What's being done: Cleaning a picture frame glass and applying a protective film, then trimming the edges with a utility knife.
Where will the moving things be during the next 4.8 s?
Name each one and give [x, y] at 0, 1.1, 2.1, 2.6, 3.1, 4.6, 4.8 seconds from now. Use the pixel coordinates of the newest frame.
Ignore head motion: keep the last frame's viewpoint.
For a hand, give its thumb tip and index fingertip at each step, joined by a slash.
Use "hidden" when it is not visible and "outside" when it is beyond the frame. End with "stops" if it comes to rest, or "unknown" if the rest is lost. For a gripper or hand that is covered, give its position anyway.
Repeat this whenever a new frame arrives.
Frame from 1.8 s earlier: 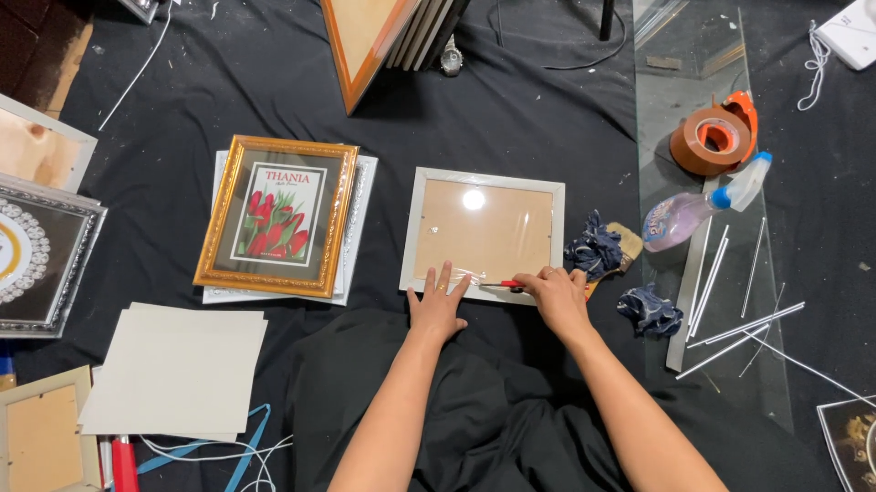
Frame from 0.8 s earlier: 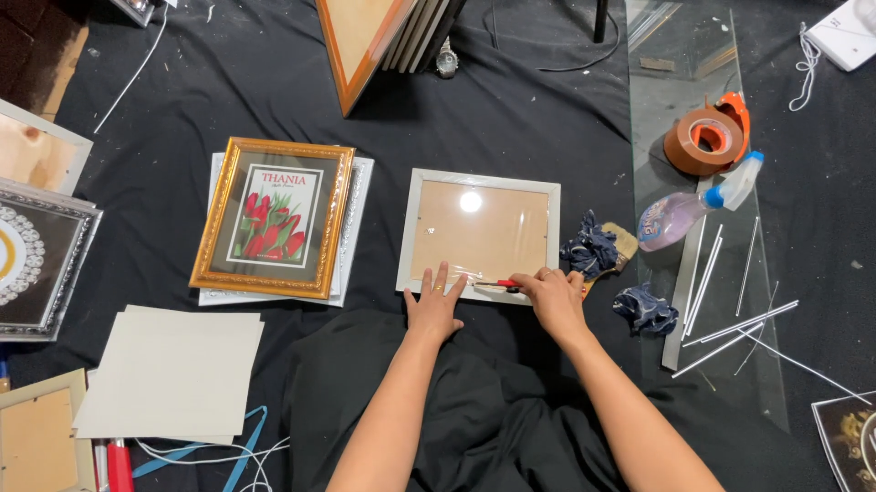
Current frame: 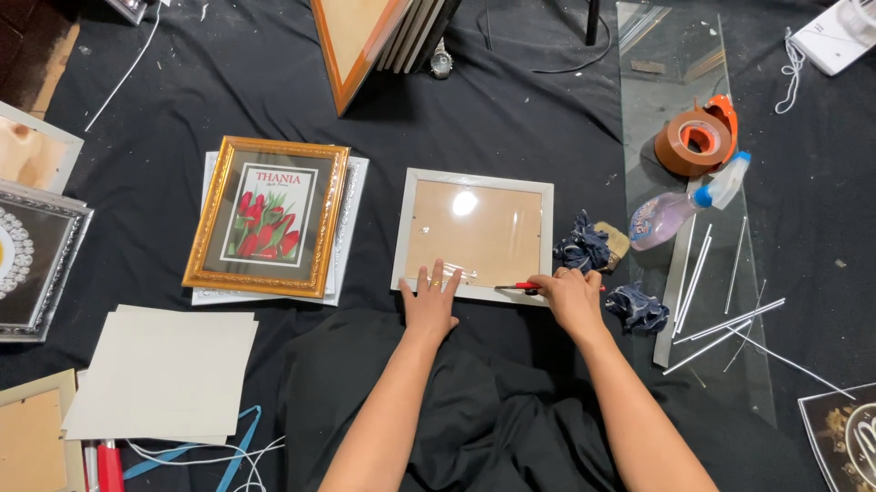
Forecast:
red utility knife: [527, 286] [528, 286] [551, 288] [559, 289] [567, 289] stops
left hand: [454, 322]/[458, 272] [468, 306]/[486, 275] [463, 299]/[487, 274] stops
right hand: [538, 291]/[531, 284] [538, 291]/[532, 283] [564, 295]/[555, 287] [572, 297]/[565, 288] [580, 298]/[573, 289] stops

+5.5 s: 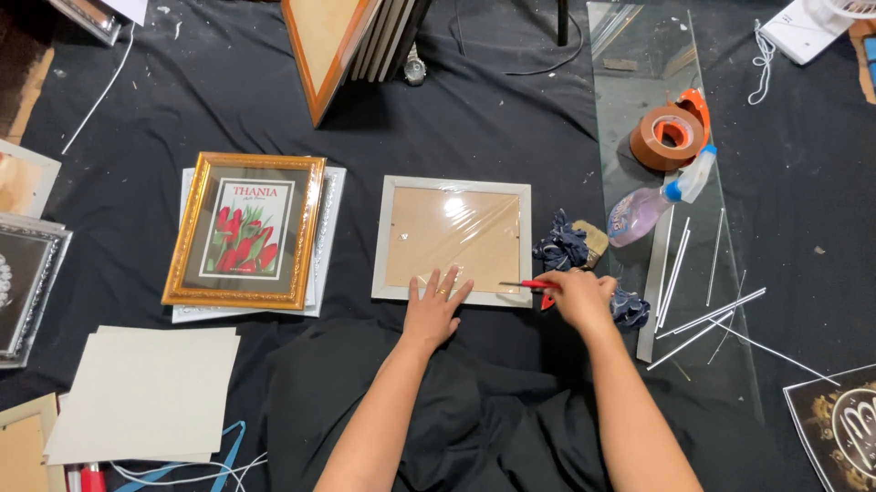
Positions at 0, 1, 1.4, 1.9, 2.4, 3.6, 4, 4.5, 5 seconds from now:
red utility knife: [535, 284] [520, 338] [512, 274] [435, 218] [431, 205] [431, 204] [434, 202] [443, 204] [454, 207]
white picture frame wrapped in clear film: [453, 241] [457, 267] [447, 267] stops
left hand: [456, 321]/[469, 283] [416, 280]/[375, 273] [470, 302]/[458, 288] [441, 292]/[432, 262] [442, 306]/[436, 268] [450, 308]/[436, 269] stops
right hand: [547, 293]/[541, 283] [521, 336]/[517, 334] [516, 285]/[518, 280] [442, 223]/[441, 217] [436, 209]/[434, 202] [436, 209]/[434, 201] [439, 209]/[438, 201] [450, 210]/[447, 203] [461, 212]/[457, 205]

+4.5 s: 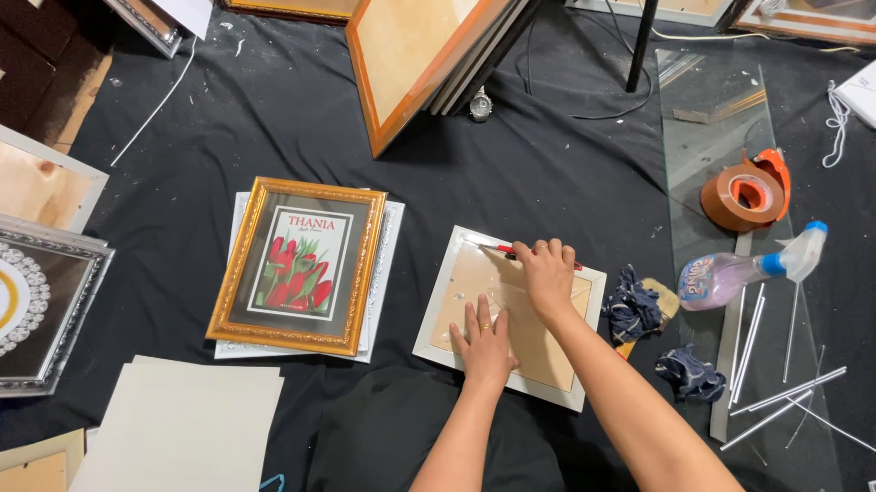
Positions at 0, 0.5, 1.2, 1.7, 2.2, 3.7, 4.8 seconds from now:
red utility knife: [512, 250] [524, 255] [527, 253] [539, 259] [549, 260] [552, 265] [570, 269]
right hand: [519, 257]/[516, 249] [532, 260]/[528, 253] [532, 260]/[528, 253] [545, 264]/[544, 257] [554, 263]/[555, 265] [560, 267]/[566, 276] [581, 270]/[586, 284]

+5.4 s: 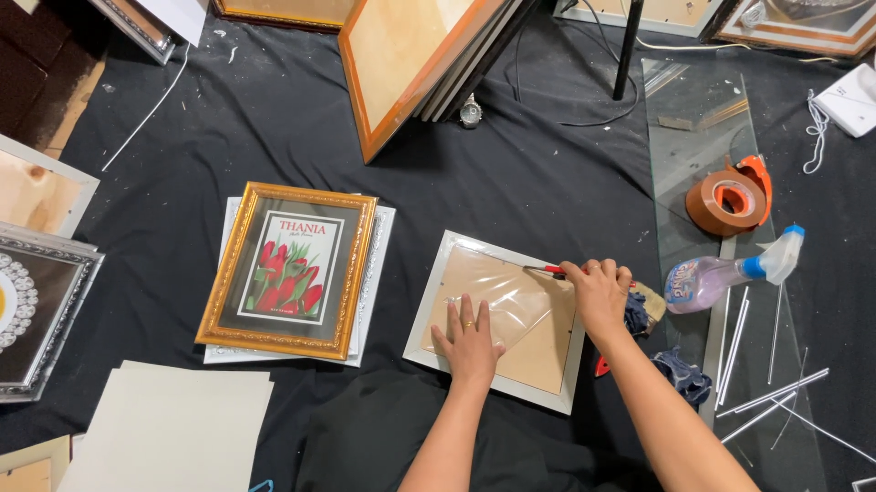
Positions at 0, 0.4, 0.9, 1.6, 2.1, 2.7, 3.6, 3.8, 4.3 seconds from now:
red utility knife: [558, 269] [562, 271] [562, 273] [569, 276] [585, 281] [599, 285] [578, 270] [530, 261] [492, 244]
right hand: [564, 274]/[570, 285] [566, 275]/[575, 284] [566, 278]/[577, 286] [578, 282]/[578, 281] [596, 284]/[597, 282] [610, 285]/[616, 296] [588, 277]/[586, 271] [539, 266]/[535, 260] [500, 248]/[496, 244]

